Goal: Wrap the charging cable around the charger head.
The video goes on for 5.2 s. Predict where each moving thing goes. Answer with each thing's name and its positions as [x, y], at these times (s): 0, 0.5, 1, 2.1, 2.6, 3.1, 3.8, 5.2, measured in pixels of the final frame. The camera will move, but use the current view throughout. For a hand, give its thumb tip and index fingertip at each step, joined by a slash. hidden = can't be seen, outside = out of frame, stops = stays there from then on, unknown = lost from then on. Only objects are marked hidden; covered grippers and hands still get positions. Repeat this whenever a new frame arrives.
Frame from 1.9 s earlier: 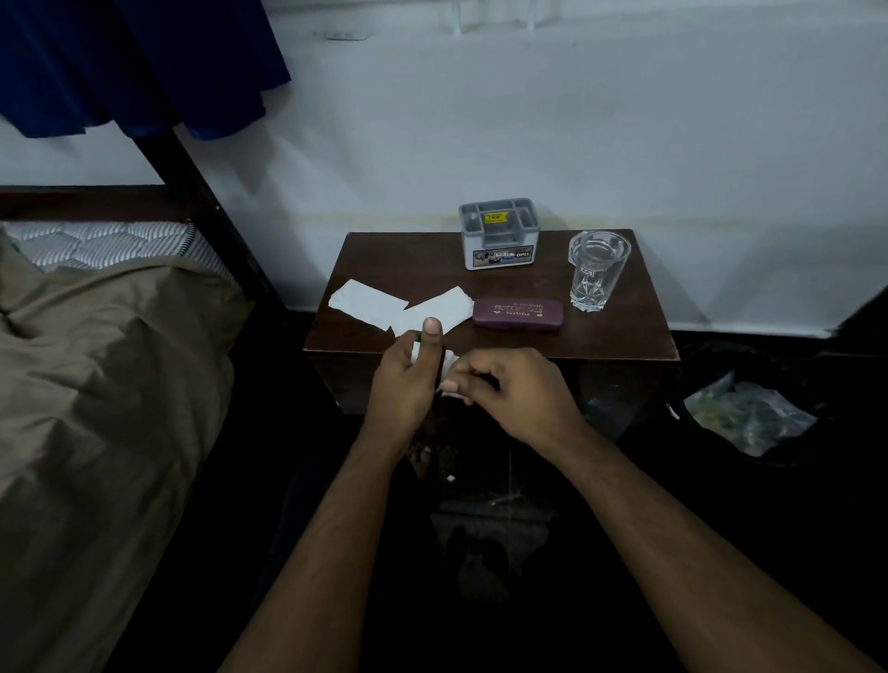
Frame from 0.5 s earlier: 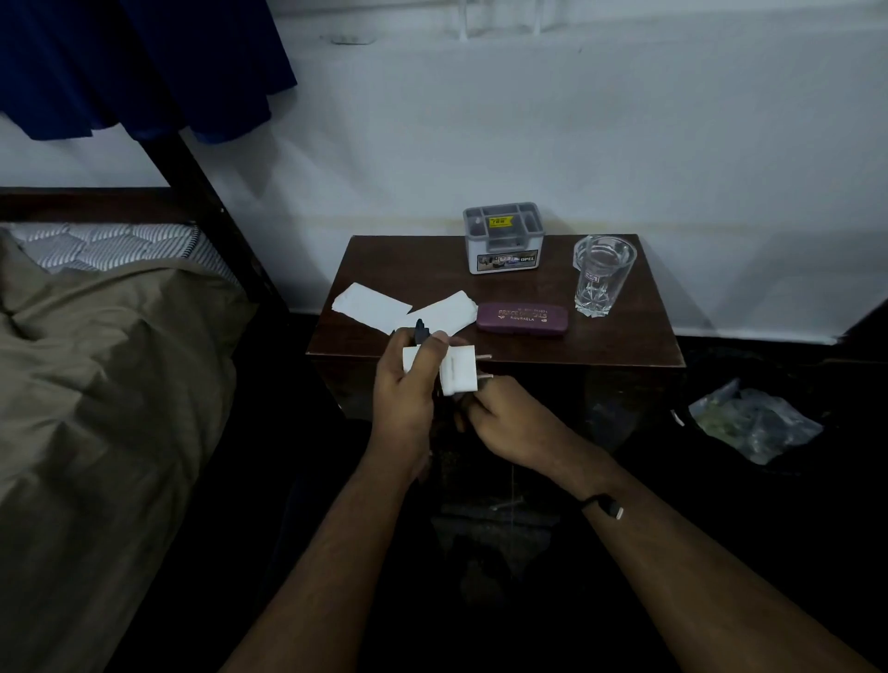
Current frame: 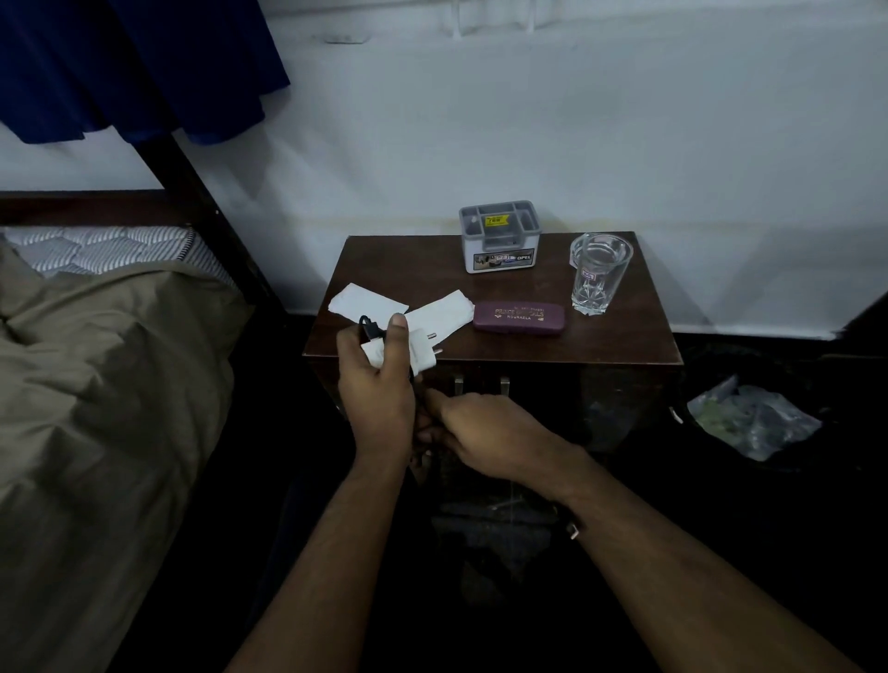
white charger with black cable: [400, 351] [370, 348] [443, 372] [420, 352] [419, 350] [449, 359] [460, 372] [443, 369]
left hand: [392, 317]/[385, 327] [401, 320]/[362, 326] [456, 331]/[455, 346] [430, 337]/[402, 338] [439, 337]/[420, 334] [474, 347]/[468, 330] [489, 389]/[481, 342] [481, 367]/[463, 353]
right hand: [425, 429]/[425, 406] [436, 419]/[426, 414] [467, 354]/[467, 357] [448, 423]/[444, 420] [443, 383]/[437, 377] [470, 344]/[474, 341] [483, 373]/[481, 355] [479, 355]/[452, 333]

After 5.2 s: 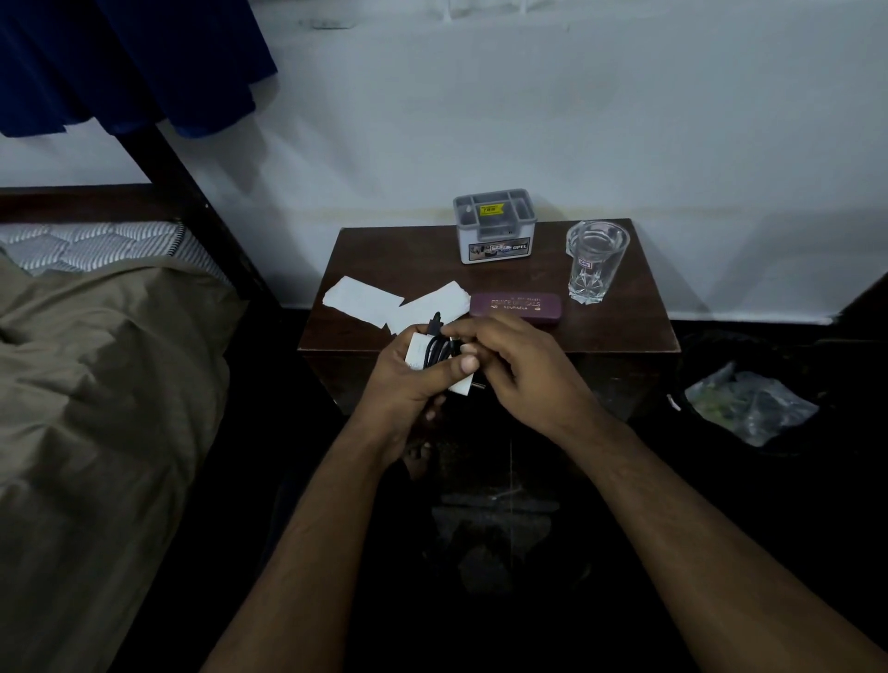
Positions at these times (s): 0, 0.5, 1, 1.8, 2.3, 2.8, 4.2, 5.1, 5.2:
white charger with black cable: [438, 361] [454, 375] [446, 384] [415, 353] [417, 312] [409, 280] [403, 244] [392, 236] [393, 236]
left hand: [477, 359]/[459, 345] [494, 391]/[477, 364] [474, 386]/[465, 377] [387, 326]/[429, 340] [390, 276]/[430, 300] [400, 251]/[413, 268] [414, 248]/[395, 224] [401, 243]/[375, 227] [400, 243]/[376, 227]
right hand: [475, 346]/[447, 325] [467, 352]/[473, 360] [470, 326]/[470, 329] [429, 373]/[431, 326] [410, 327]/[417, 289] [406, 297]/[408, 258] [422, 252]/[422, 231] [409, 251]/[400, 240] [407, 250]/[401, 239]

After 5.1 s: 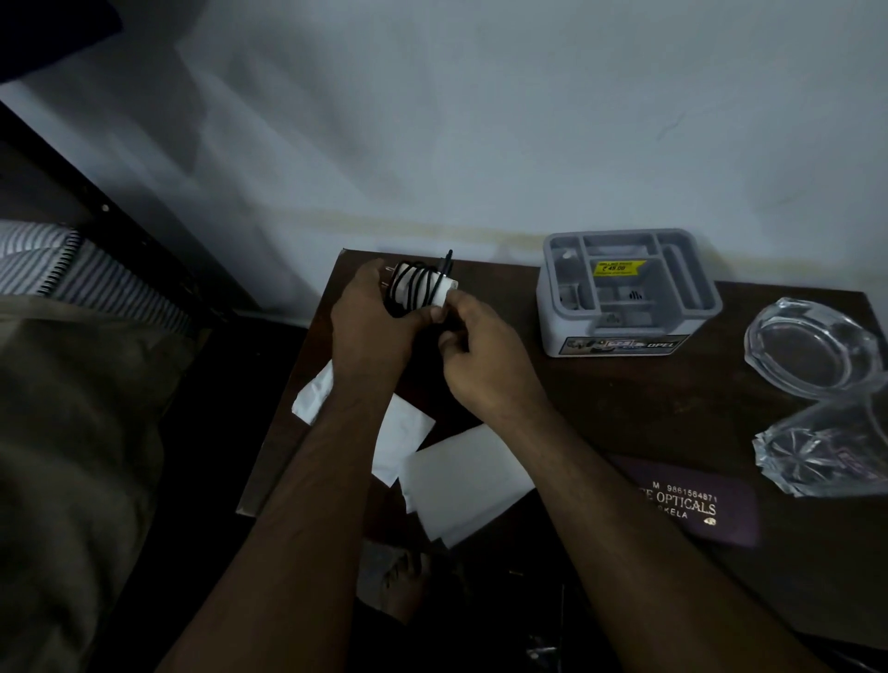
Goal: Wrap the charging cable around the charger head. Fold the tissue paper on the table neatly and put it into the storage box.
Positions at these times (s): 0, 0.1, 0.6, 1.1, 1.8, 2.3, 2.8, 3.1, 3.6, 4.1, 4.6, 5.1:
stack of white tissues: [465, 483] [465, 483] [465, 483] [465, 483] [465, 483] [500, 462] [498, 487] [493, 490] [486, 511] [487, 499] [501, 486] [504, 493]
left hand: [439, 309]/[395, 269] [436, 310]/[396, 271] [433, 311]/[399, 279] [424, 328]/[392, 291] [433, 505]/[403, 447] [465, 467]/[462, 411] [492, 477]/[462, 439] [467, 462]/[456, 430] [488, 484]/[498, 477] [472, 474]/[452, 444] [491, 462]/[482, 425] [464, 459]/[498, 432]
right hand: [451, 332]/[436, 304] [448, 328]/[438, 303] [455, 330]/[459, 291] [460, 356]/[464, 318] [477, 548]/[478, 486] [495, 505]/[491, 499] [510, 541]/[505, 527] [498, 515]/[494, 494] [501, 447]/[526, 425] [516, 461]/[522, 413] [516, 456]/[525, 403] [509, 450]/[508, 418]

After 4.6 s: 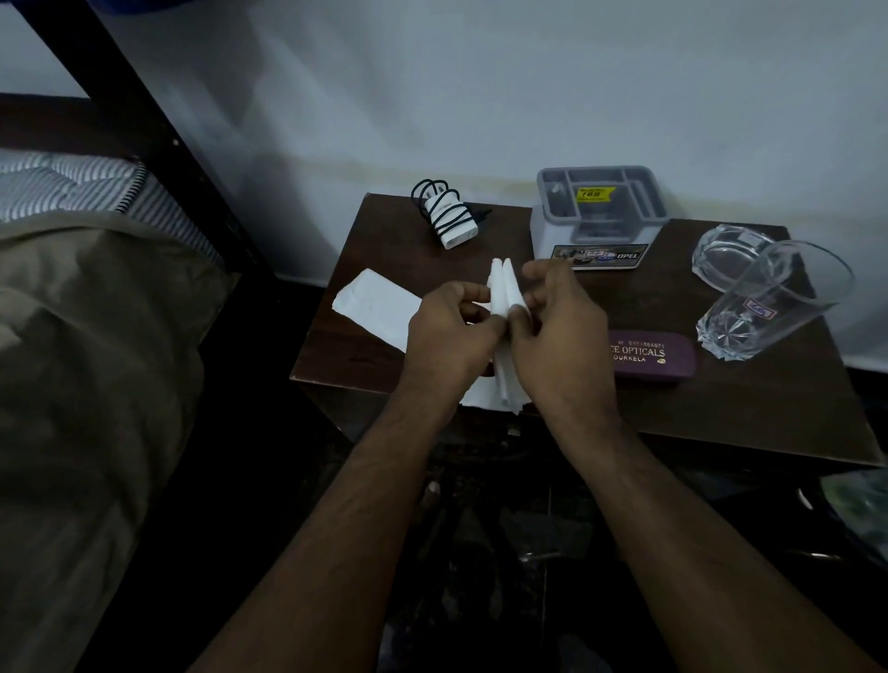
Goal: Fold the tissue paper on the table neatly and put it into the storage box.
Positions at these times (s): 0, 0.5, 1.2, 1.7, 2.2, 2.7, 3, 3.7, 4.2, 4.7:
stack of white tissues: [506, 330] [509, 336] [548, 337] [544, 327] [536, 321] [527, 335] [510, 333] [536, 314] [520, 349] [503, 349]
folded white tissue: [379, 308] [379, 308] [379, 308] [379, 308] [379, 308] [379, 308] [388, 305] [475, 328] [500, 352] [501, 349]
left hand: [499, 315]/[491, 295] [479, 314]/[504, 296] [492, 353]/[481, 357] [534, 342]/[522, 344] [557, 355]/[541, 355] [515, 320]/[513, 339] [435, 344]/[405, 320] [453, 286]/[468, 296] [490, 300]/[494, 295] [495, 290]/[481, 289]
right hand: [518, 305]/[525, 266] [513, 302]/[512, 283] [551, 303]/[560, 272] [556, 314]/[566, 289] [544, 298]/[535, 284] [539, 294]/[538, 278] [532, 287]/[535, 272] [550, 285]/[569, 251] [514, 309]/[532, 281] [511, 313]/[509, 299]

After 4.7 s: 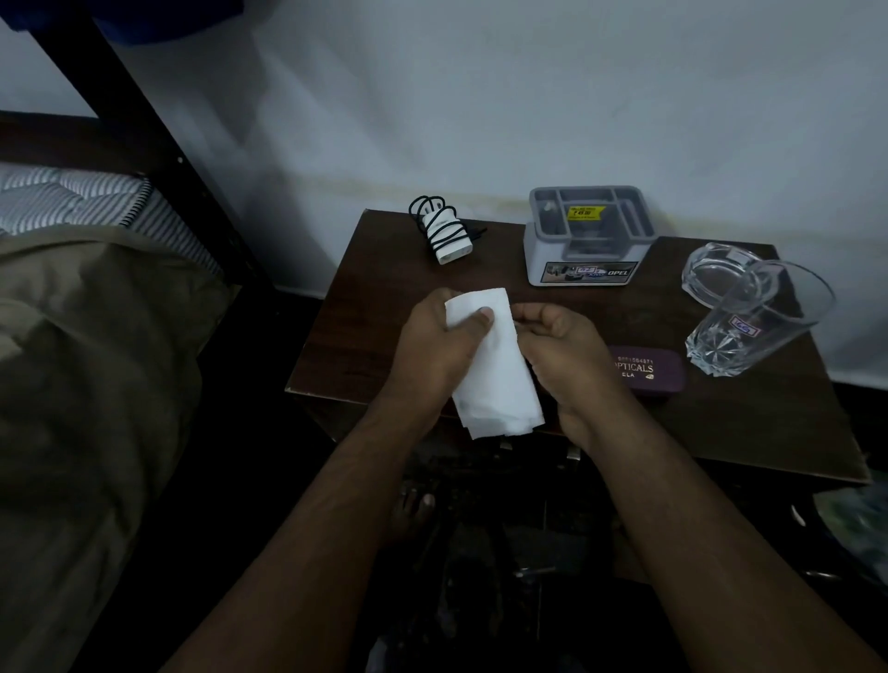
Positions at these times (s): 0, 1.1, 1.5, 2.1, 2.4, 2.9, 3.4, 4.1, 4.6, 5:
stack of white tissues: [494, 364] [489, 354] [523, 308] [547, 258] [649, 194] [612, 150] [604, 156] [561, 180] [545, 185] [547, 191]
left hand: [486, 306]/[473, 305] [477, 298]/[463, 300] [506, 236]/[516, 272] [521, 224]/[524, 231] [528, 193]/[554, 207] [492, 161]/[547, 155] [499, 150]/[544, 155] [500, 155]/[536, 165] [490, 159]/[521, 172] [496, 171]/[532, 181]
right hand: [501, 328]/[500, 315] [507, 308]/[499, 306] [546, 278]/[552, 252] [559, 245]/[555, 248] [651, 191]/[666, 181] [599, 162]/[614, 133] [591, 169]/[610, 149] [547, 202]/[563, 198] [533, 213]/[554, 199] [568, 188]/[603, 166]

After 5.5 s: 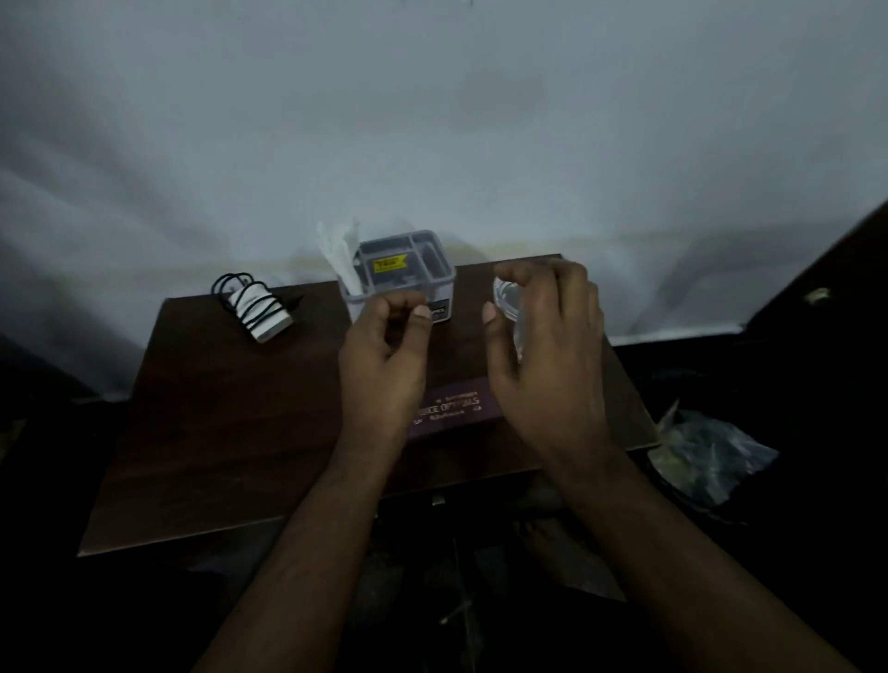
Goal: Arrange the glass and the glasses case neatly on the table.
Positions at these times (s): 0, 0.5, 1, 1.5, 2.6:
clear drinking glass: [522, 337] [546, 322] [548, 266] [538, 254] [541, 266]
left hand: [421, 311]/[426, 304] [489, 289]/[551, 303] [445, 269]/[516, 252] [455, 249]/[511, 242] [458, 369]/[447, 355]
right hand: [498, 306]/[507, 272] [516, 339]/[568, 275] [528, 297]/[564, 227] [518, 277]/[557, 220] [456, 413]/[456, 359]

